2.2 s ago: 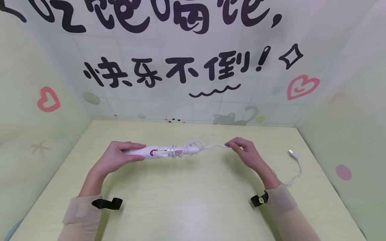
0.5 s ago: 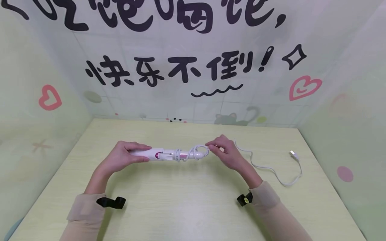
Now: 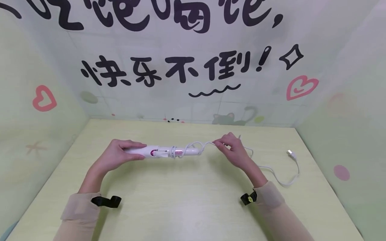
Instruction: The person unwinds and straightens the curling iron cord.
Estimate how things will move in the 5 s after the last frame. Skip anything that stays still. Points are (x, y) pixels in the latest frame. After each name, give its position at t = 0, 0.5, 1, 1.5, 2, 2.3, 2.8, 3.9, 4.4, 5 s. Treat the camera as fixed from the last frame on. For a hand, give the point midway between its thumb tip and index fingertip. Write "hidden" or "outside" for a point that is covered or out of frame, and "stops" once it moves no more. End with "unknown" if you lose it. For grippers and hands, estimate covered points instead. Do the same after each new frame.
white and pink curling iron: (160, 152) (161, 149) (162, 149) (163, 149) (162, 150) (161, 150) (157, 152) (144, 148) (143, 155) (144, 153)
white power cord with plug: (215, 143) (223, 143) (225, 146) (220, 149) (210, 152) (208, 149) (207, 150) (219, 148) (225, 146) (226, 148)
left hand: (140, 151) (139, 149) (142, 148) (143, 149) (141, 150) (139, 150) (136, 151) (122, 150) (120, 155) (122, 152)
right hand: (209, 144) (217, 141) (219, 137) (210, 131) (198, 135) (198, 143) (201, 150) (214, 148) (220, 145) (220, 143)

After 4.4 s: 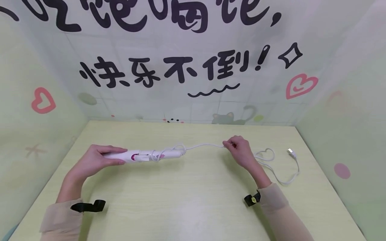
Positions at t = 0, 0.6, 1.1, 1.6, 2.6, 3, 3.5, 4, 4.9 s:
white power cord with plug: (224, 146) (225, 147) (217, 177) (200, 158) (200, 150) (209, 148) (212, 148) (215, 153) (201, 156)
right hand: (219, 145) (220, 143) (204, 140) (186, 146) (195, 151) (204, 148) (207, 148) (208, 148) (186, 142)

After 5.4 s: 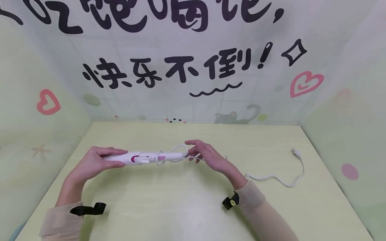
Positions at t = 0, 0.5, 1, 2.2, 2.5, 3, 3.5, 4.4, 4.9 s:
white and pink curling iron: (142, 158) (140, 158) (139, 161) (121, 160) (121, 160) (119, 157) (118, 152) (123, 145) (122, 146)
white power cord with plug: (199, 159) (196, 154) (201, 148) (210, 149) (209, 149) (206, 151) (207, 145) (206, 145) (203, 147)
left hand: (120, 158) (119, 158) (117, 161) (102, 160) (102, 160) (101, 158) (102, 153) (106, 146) (106, 147)
right hand: (185, 142) (188, 151) (196, 148) (204, 148) (203, 149) (200, 150) (203, 145) (201, 144) (199, 146)

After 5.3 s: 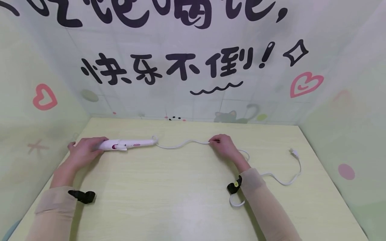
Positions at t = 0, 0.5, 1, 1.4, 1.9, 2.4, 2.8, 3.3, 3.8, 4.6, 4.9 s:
white power cord with plug: (209, 143) (218, 138) (218, 138) (214, 140) (212, 142) (222, 141) (239, 150) (247, 154) (248, 169) (246, 173) (248, 168)
left hand: (102, 145) (99, 145) (96, 145) (96, 145) (97, 145) (104, 139) (106, 140) (106, 144) (117, 145) (118, 148) (116, 148)
right hand: (205, 142) (213, 137) (214, 137) (210, 139) (207, 139) (217, 137) (232, 139) (242, 151) (246, 167) (249, 176) (253, 172)

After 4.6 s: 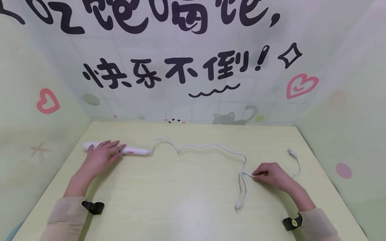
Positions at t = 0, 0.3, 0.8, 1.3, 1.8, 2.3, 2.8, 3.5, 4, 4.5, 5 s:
white and pink curling iron: (115, 149) (115, 149) (112, 149) (111, 148) (111, 148) (109, 148) (109, 148) (109, 148) (104, 148) (103, 149) (100, 149)
white power cord with plug: (244, 173) (246, 168) (255, 168) (257, 168) (260, 167) (259, 169) (255, 167) (254, 169) (254, 166) (250, 148) (248, 147)
left hand: (118, 150) (117, 150) (116, 149) (116, 149) (116, 148) (114, 147) (114, 147) (114, 147) (110, 146) (109, 146) (106, 146)
right hand: (248, 176) (252, 172) (265, 168) (271, 162) (275, 160) (278, 161) (263, 158) (249, 166) (263, 171) (285, 164) (287, 155)

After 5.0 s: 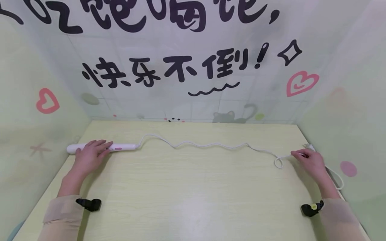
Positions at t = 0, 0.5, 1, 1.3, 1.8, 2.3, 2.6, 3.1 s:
white power cord with plug: (249, 145) (249, 143) (249, 146) (251, 148) (253, 151) (245, 159) (243, 159) (241, 160)
right hand: (288, 153) (293, 150) (311, 137) (331, 139) (333, 143) (277, 163) (260, 168) (239, 168)

